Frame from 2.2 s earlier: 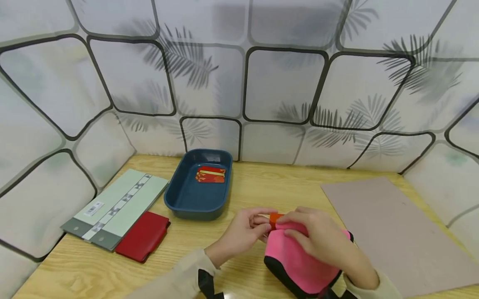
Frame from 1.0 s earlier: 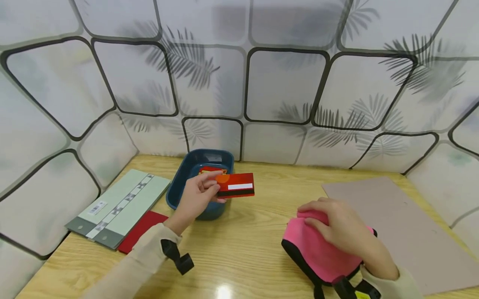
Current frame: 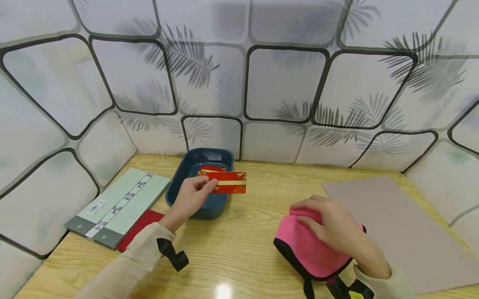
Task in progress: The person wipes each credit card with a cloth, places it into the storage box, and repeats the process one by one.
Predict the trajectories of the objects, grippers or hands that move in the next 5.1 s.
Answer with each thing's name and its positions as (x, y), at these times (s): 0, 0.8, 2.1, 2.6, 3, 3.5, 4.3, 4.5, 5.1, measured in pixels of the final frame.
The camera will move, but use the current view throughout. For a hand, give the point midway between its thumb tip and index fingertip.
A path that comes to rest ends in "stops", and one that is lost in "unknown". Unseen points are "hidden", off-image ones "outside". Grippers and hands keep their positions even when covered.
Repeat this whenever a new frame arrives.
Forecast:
pink cloth with black trim: (314, 243) (284, 237) (300, 240) (292, 241) (285, 246) (290, 246) (300, 239) (295, 242) (295, 243)
red credit card with gold stripe: (227, 183) (255, 206) (265, 214) (265, 210) (262, 209) (263, 210) (265, 214) (263, 213) (266, 210)
left hand: (216, 187) (246, 200) (258, 211) (260, 212) (263, 211) (263, 212) (259, 212) (260, 213) (264, 212)
right hand: (292, 214) (267, 209) (278, 209) (273, 212) (264, 216) (268, 216) (275, 212) (269, 218) (267, 220)

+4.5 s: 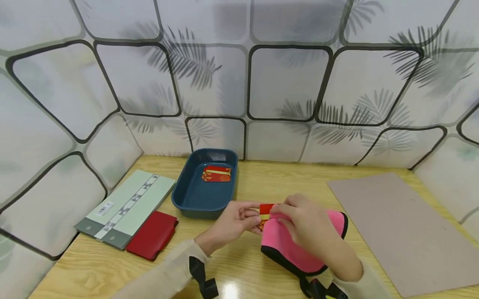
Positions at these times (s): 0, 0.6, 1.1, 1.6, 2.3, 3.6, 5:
pink cloth with black trim: (301, 242) (300, 242) (315, 238) (317, 234) (310, 235) (313, 233) (352, 227)
red credit card with gold stripe: (268, 213) (271, 210) (270, 211) (244, 184) (216, 171) stops
left hand: (265, 212) (269, 212) (259, 205) (230, 179) (204, 161) (210, 163) (296, 228)
right hand: (274, 217) (272, 220) (289, 209) (294, 205) (287, 207) (290, 206) (334, 194)

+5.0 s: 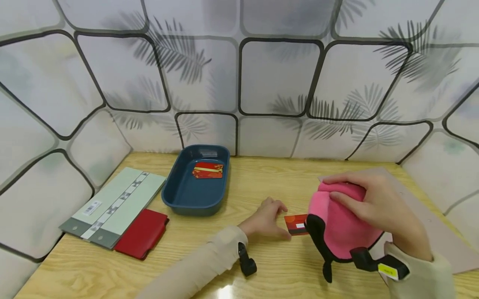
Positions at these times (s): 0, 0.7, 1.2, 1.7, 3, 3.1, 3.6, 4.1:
pink cloth with black trim: (343, 222) (338, 223) (335, 224) (328, 225) (302, 233) (301, 234) (306, 233) (323, 224)
red credit card with gold stripe: (299, 224) (294, 224) (293, 225) (286, 190) (286, 192) (286, 192) (281, 196) (283, 198)
left hand: (288, 224) (290, 228) (287, 223) (274, 191) (278, 192) (278, 193) (275, 198) (272, 194)
right hand: (325, 190) (319, 192) (316, 193) (309, 193) (281, 202) (281, 204) (285, 202) (297, 193)

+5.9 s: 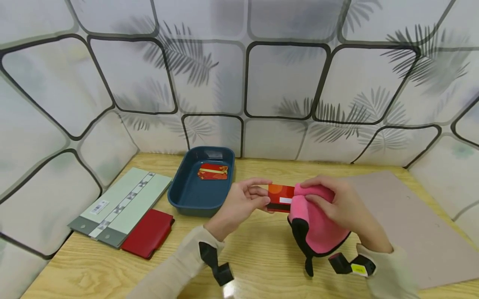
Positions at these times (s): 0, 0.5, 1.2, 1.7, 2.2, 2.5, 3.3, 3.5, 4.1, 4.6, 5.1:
pink cloth with black trim: (318, 220) (312, 223) (308, 226) (331, 221) (343, 222) (340, 225) (337, 226) (334, 226) (324, 227) (309, 231) (311, 233)
red credit card with gold stripe: (284, 199) (279, 197) (277, 195) (285, 200) (283, 190) (280, 190) (276, 184) (279, 189) (286, 195) (283, 196) (282, 200)
left hand: (271, 191) (274, 192) (275, 195) (274, 196) (268, 190) (268, 191) (265, 195) (268, 197) (273, 190) (279, 196) (281, 201)
right hand: (302, 194) (293, 196) (287, 199) (308, 191) (322, 190) (318, 193) (317, 194) (311, 195) (300, 198) (287, 203) (285, 206)

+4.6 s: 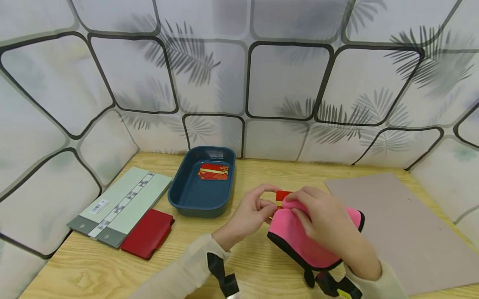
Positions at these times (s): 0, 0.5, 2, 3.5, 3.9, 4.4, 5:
pink cloth with black trim: (311, 233) (313, 236) (311, 236) (319, 232) (314, 232) (320, 235) (334, 231)
left hand: (280, 198) (282, 203) (282, 202) (283, 203) (282, 204) (280, 201) (271, 193)
right hand: (288, 205) (287, 208) (287, 208) (292, 204) (284, 207) (293, 208) (307, 201)

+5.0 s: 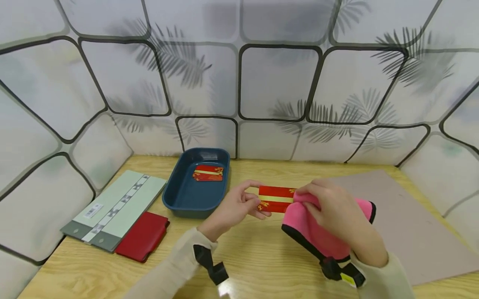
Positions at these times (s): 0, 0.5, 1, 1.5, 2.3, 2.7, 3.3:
pink cloth with black trim: (325, 228) (331, 232) (325, 234) (307, 226) (305, 227) (302, 227) (295, 236)
red credit card with gold stripe: (278, 199) (257, 182) (210, 153) (205, 152) (212, 168) (211, 169) hidden
left hand: (264, 193) (241, 177) (195, 150) (193, 146) (199, 156) (205, 156) (219, 161)
right hand: (298, 200) (305, 202) (298, 207) (285, 201) (281, 203) stops

